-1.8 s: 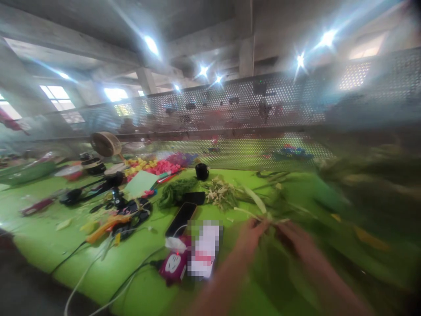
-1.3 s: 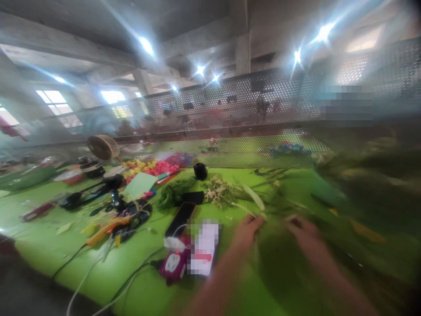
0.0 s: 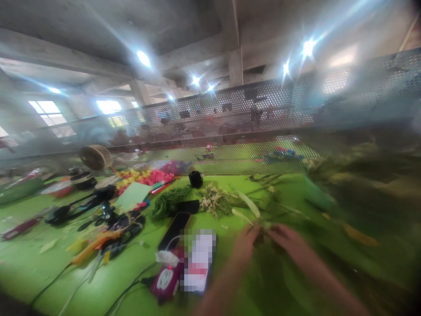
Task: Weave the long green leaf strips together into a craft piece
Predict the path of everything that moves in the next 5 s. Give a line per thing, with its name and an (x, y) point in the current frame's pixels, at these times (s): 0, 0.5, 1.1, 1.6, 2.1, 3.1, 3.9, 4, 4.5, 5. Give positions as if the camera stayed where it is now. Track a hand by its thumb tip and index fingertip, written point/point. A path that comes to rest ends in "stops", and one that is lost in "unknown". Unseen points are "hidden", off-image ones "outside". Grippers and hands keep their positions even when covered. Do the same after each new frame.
woven bunch of long green leaf strips: (264, 231) (269, 233) (275, 243) (265, 232) (272, 234) (261, 232) (266, 235) stops
left hand: (246, 228)/(248, 235) (252, 235)/(254, 239) (266, 255)/(271, 256) (247, 230)/(251, 236) (254, 237)/(258, 236) (240, 225)/(244, 232) (246, 230)/(248, 236) (246, 230)/(250, 235) stops
right hand: (252, 234)/(251, 238) (256, 233)/(261, 239) (255, 237)/(253, 239) (258, 231)/(256, 235) (260, 231)/(256, 237) (248, 240)/(249, 247) (255, 232)/(256, 242) (258, 230)/(256, 240) (255, 229)/(250, 233) (254, 231)/(254, 239)

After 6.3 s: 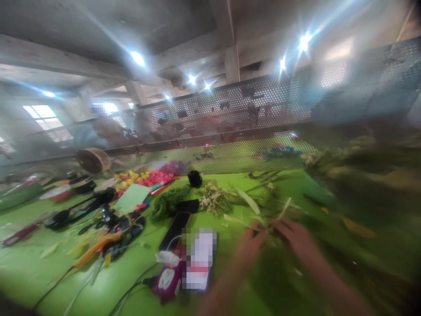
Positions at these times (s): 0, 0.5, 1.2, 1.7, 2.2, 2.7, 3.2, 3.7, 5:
woven bunch of long green leaf strips: (270, 228) (270, 234) (262, 227) (260, 226) (262, 236) (260, 223) (259, 223) (258, 223) (264, 226)
left hand: (252, 235)/(252, 238) (258, 241)/(262, 244) (245, 228)/(246, 233) (240, 225)/(241, 233) (250, 241)/(249, 246) (241, 224)/(241, 230) (240, 222)/(242, 228) (243, 224)/(243, 230) (246, 232)/(248, 234)
right hand: (256, 223)/(254, 231) (253, 231)/(254, 231) (251, 226)/(248, 234) (247, 239)/(250, 249) (245, 249)/(240, 242) (254, 231)/(255, 231) (250, 235)/(249, 236) (249, 237)/(245, 237) (252, 232)/(249, 231)

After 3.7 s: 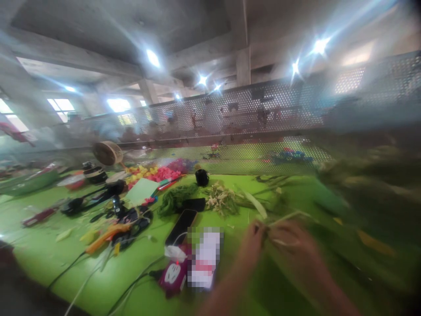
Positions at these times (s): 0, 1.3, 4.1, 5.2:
woven bunch of long green leaf strips: (268, 228) (274, 232) (272, 238) (273, 243)
left hand: (252, 228)/(251, 234) (255, 237)/(256, 239) unknown

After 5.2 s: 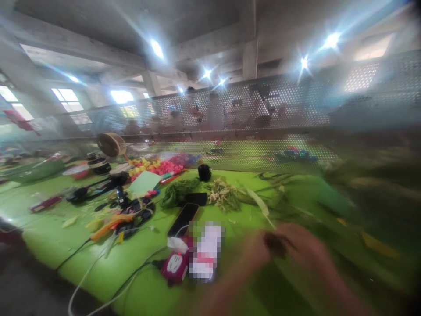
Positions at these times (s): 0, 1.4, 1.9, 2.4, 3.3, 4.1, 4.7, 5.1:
woven bunch of long green leaf strips: (275, 241) (255, 222) (268, 225) (273, 227) (278, 240) (283, 234) (272, 225) (273, 229)
left hand: (269, 256)/(270, 256) (241, 217)/(241, 220) (256, 228)/(255, 230) (262, 231)/(263, 229) (270, 255)/(270, 253) (258, 229)/(267, 238) (252, 223)/(259, 230) (255, 224)/(256, 233)
right hand: (268, 241)/(257, 240) (253, 260)/(248, 261) (264, 231)/(262, 235) (270, 227)/(266, 229) (262, 237)/(259, 235) (270, 231)/(270, 239) (272, 229)/(270, 221) (263, 235)/(263, 240)

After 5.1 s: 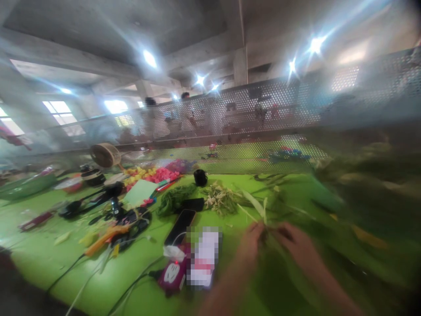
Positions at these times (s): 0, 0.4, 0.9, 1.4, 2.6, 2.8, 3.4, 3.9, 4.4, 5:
woven bunch of long green leaf strips: (267, 228) (264, 227) (264, 230) (265, 225) (262, 225) (266, 225) (275, 234) (277, 236) (264, 223) (271, 229)
left hand: (249, 225)/(251, 234) (246, 224)/(250, 229) (247, 225)/(250, 232) (245, 223)/(251, 230) (246, 224)/(245, 230) (250, 227)/(249, 231) (262, 241)/(265, 240) (266, 244)/(264, 248) (246, 226)/(244, 231) (255, 231)/(254, 238)
right hand: (257, 235)/(258, 240) (262, 232)/(262, 225) (254, 243)/(252, 249) (257, 235)/(258, 236) (259, 236)/(254, 237) (263, 231)/(256, 231) (262, 233)/(259, 235) (263, 232)/(261, 232) (263, 233)/(261, 226) (260, 234)/(256, 234)

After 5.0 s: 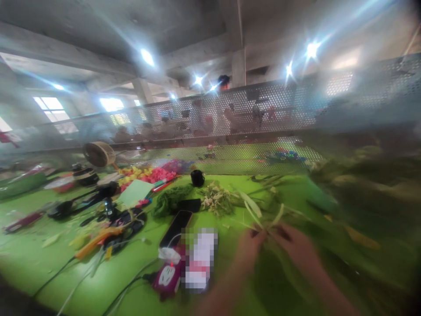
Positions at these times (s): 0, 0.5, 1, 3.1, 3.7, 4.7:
left hand: (251, 233)/(250, 239) (253, 232)/(255, 238) (258, 239)/(258, 242) (247, 230)/(245, 237) (252, 234)/(249, 240) (253, 244)/(255, 244)

